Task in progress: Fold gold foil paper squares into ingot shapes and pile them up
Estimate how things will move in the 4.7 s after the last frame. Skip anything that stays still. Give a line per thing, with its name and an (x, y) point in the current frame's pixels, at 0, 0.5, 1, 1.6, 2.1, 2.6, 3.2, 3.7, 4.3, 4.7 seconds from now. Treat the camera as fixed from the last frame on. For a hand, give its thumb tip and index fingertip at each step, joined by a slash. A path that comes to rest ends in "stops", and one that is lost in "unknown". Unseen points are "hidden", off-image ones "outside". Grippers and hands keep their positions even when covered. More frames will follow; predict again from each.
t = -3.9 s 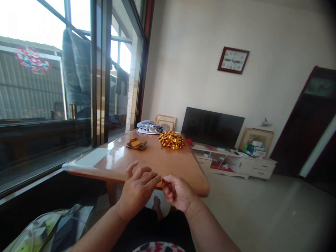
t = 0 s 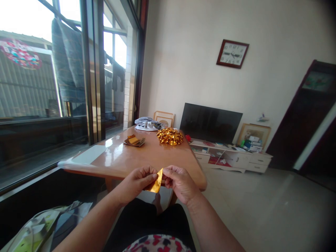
gold foil paper piece: (157, 181) (154, 183) (152, 184) (155, 188) (156, 187) (159, 185) (159, 184) (159, 180) (159, 176) (157, 179)
left hand: (158, 175)/(157, 179) (156, 177)/(155, 181) (153, 179)/(152, 185) (156, 180)/(156, 183) (157, 179)/(156, 183) (161, 178)/(159, 182) (160, 178)/(157, 183) (155, 171)/(159, 175) (154, 170)/(154, 176) (157, 173)/(157, 179)
right hand: (165, 170)/(165, 176) (163, 173)/(163, 178) (160, 176)/(160, 177) (162, 179)/(163, 180) (166, 176)/(162, 180) (163, 172)/(164, 182) (163, 174)/(165, 184) (165, 170)/(167, 178) (169, 166)/(168, 174) (161, 174)/(160, 178)

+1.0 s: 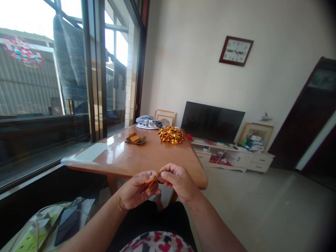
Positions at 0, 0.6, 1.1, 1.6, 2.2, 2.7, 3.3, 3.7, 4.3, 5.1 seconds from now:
gold foil paper piece: (153, 182) (156, 185) (158, 184) (160, 182) (160, 182) (160, 178) (160, 174) (158, 177) (160, 176) (162, 180)
left hand: (154, 177)/(154, 183) (158, 178)/(157, 180) (159, 177)/(158, 181) (163, 176)/(160, 180) (161, 176)/(159, 181) (156, 169)/(160, 173) (155, 168)/(155, 174) (159, 171)/(159, 177) (155, 169)/(157, 172) (156, 172)/(157, 174)
right hand: (162, 174)/(161, 175) (164, 177)/(164, 178) (167, 174)/(164, 177) (164, 170)/(165, 180) (164, 172)/(166, 182) (167, 168)/(168, 176) (170, 164)/(169, 172) (162, 172)/(161, 176) (164, 172)/(165, 177) (164, 176)/(160, 180)

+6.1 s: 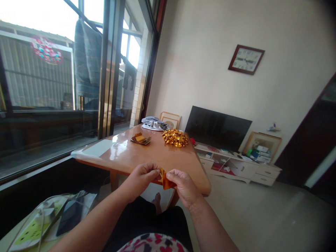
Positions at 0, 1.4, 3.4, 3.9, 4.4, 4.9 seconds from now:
gold foil paper piece: (165, 179) (157, 176) (158, 167) (157, 166) (156, 167) (157, 169)
left hand: (162, 171)/(161, 176) (155, 169)/(153, 173) (150, 170)/(149, 168) (149, 167)/(147, 166) (148, 169)/(146, 167) (149, 177)/(150, 173)
right hand: (168, 175)/(168, 180) (164, 175)/(163, 180) (169, 170)/(166, 167) (165, 171)/(166, 169) stops

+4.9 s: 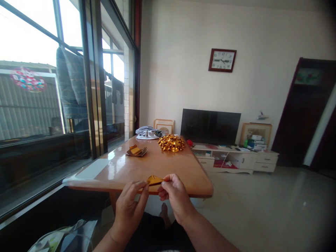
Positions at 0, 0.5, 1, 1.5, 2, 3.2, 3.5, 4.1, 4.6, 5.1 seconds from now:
left hand: (146, 190)/(148, 186) (150, 186)/(148, 182) (151, 184)/(149, 176) (151, 185)/(150, 177) (152, 185)/(153, 177) (152, 188)/(154, 180) (151, 187)/(152, 180) (149, 187)/(151, 180) (149, 187)/(151, 181) (150, 187)/(153, 182)
right hand: (163, 183)/(165, 181) (164, 183)/(167, 181) (164, 185)/(165, 177) (165, 185)/(161, 176) (165, 185)/(162, 175) (164, 188)/(161, 184) (165, 189)/(162, 186) (164, 191)/(159, 187) (164, 192)/(159, 191) (165, 189)/(162, 192)

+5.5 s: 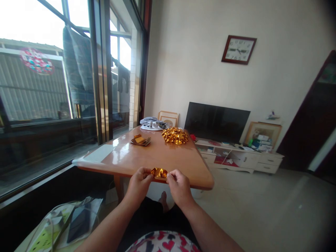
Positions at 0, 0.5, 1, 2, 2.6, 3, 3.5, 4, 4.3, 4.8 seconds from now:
gold foil paper piece: (160, 173) (162, 172) (166, 156) (164, 143) stops
left hand: (155, 175)/(154, 173) (155, 174)/(157, 170) (155, 154)/(156, 154) (161, 139)/(167, 145) (158, 138)/(163, 145) (158, 139)/(163, 145) (158, 141)/(163, 144) (160, 143)/(162, 147) stops
right hand: (170, 175)/(169, 179) (170, 174)/(169, 178) (173, 160)/(173, 163) (170, 145)/(170, 147) stops

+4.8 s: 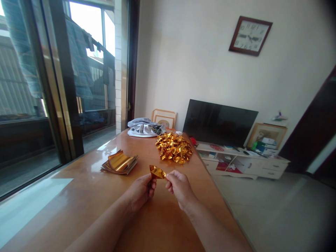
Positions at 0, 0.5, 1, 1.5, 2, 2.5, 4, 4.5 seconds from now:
left hand: (155, 176)/(156, 181) (153, 174)/(158, 178) (155, 178)/(157, 178) (149, 168)/(155, 174) (156, 174)/(160, 174) (149, 168)/(155, 176) (127, 160)/(129, 165) (125, 161)/(127, 165)
right hand: (168, 175)/(168, 181) (165, 176)/(166, 183) (165, 177)/(165, 183) (169, 176)/(169, 181) (168, 176)/(167, 180) (168, 173)/(169, 178) (180, 148)/(180, 151) unknown

